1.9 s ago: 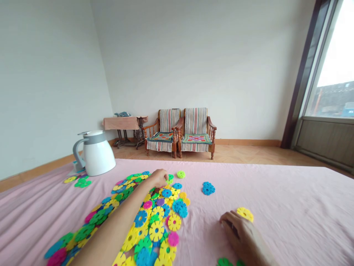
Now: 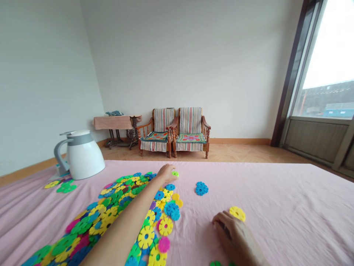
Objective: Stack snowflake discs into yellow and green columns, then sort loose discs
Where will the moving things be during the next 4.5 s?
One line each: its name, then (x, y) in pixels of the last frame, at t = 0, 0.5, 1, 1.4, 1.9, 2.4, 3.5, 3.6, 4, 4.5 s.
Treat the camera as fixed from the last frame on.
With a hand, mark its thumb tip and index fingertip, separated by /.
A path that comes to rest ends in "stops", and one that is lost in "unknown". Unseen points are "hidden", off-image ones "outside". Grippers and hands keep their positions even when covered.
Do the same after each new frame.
blue snowflake disc: (170, 209) (170, 209) (170, 209) (170, 209) (170, 209) (171, 210) (197, 197) stops
light blue snowflake disc: (175, 215) (175, 215) (175, 215) (175, 215) (175, 215) (175, 215) (175, 215) (175, 215) (171, 210) (183, 220)
left hand: (176, 172)/(175, 168) (178, 172)/(176, 168) (177, 205)/(180, 198) (168, 257)/(175, 261) (145, 222)/(152, 221) stops
right hand: (215, 222)/(214, 230) (216, 222)/(214, 230) (217, 219)/(217, 233) (220, 223)/(214, 229) (208, 224)/(202, 220) (175, 217)/(174, 213) (199, 197)/(197, 197) (190, 205)/(186, 204) (169, 217)/(170, 207) (185, 215)/(184, 216)

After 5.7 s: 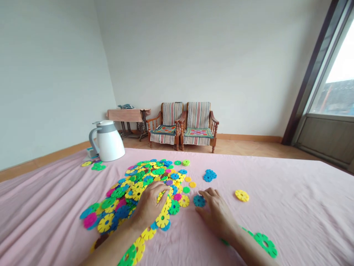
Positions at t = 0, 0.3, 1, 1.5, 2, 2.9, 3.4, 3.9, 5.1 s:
light blue snowflake disc: (199, 200) (200, 203) (199, 215) (200, 215) (189, 216) (184, 169) (195, 164) stops
left hand: (167, 192)/(172, 192) (171, 196)/(176, 198) (180, 213)/(186, 216) (182, 216)/(184, 223) (186, 231)/(192, 207) (185, 175)/(185, 167) (195, 161)/(193, 158) (193, 160)/(191, 156) (148, 242)/(156, 199)
right hand: (201, 207)/(197, 195) (201, 206)/(200, 202) (205, 215)/(204, 213) (206, 220)/(205, 211) (195, 213)/(196, 210) (226, 201)/(227, 208) unknown

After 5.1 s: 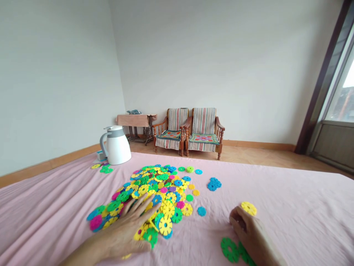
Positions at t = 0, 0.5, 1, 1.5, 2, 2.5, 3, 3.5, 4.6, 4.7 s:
pile of colorful snowflake discs: (149, 199) (153, 198) (155, 197) (157, 197) (158, 194) stops
light blue snowflake disc: hidden hidden hidden hidden (151, 230) (150, 232) (151, 229) (183, 180) (199, 171) (200, 171)
yellow snowflake disc: (187, 209) (187, 209) (187, 209) (193, 210) (198, 211) stops
left hand: (150, 249)/(159, 205) (166, 201)/(168, 182) unknown

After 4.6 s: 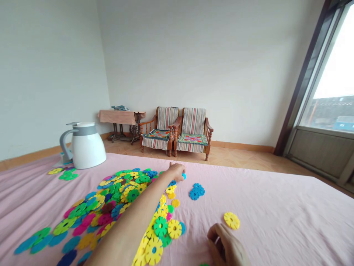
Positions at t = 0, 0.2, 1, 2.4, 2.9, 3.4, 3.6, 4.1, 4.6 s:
light blue snowflake disc: hidden hidden hidden (164, 190) (172, 178) (183, 175) (184, 175) (184, 176) (182, 178)

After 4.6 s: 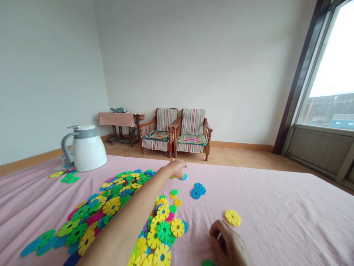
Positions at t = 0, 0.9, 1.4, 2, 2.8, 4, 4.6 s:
blue snowflake disc: hidden (145, 196) (170, 225) (205, 230) (200, 203) stops
light blue snowflake disc: hidden hidden hidden hidden hidden (142, 217) (151, 222)
left hand: (183, 176)/(187, 169) (144, 199)/(146, 202) (169, 225)/(174, 214) (147, 214)/(152, 214) (103, 234)/(106, 222) (141, 228)/(148, 206) (147, 233)/(157, 213)
right hand: (212, 238)/(212, 242) (213, 239)/(213, 244) (204, 239)/(201, 234) (205, 221)/(208, 230) (210, 228)/(211, 234) (210, 232)/(209, 242) (209, 231)/(210, 244)

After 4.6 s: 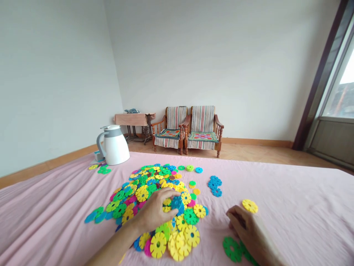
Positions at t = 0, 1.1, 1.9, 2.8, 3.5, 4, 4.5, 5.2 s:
light blue snowflake disc: (176, 203) hidden (198, 169) stops
yellow snowflake disc: (200, 211) (200, 211) (200, 211) (200, 211) (199, 209) (253, 202) stops
yellow snowflake disc: hidden hidden hidden hidden hidden hidden (184, 224) (221, 196)
right hand: (227, 213)/(228, 224) (225, 215)/(225, 222) (225, 215)/(225, 223) (239, 206)/(235, 211) (207, 208)/(201, 214) (260, 192)/(254, 190) (194, 232)/(183, 219) (227, 196)/(222, 195)

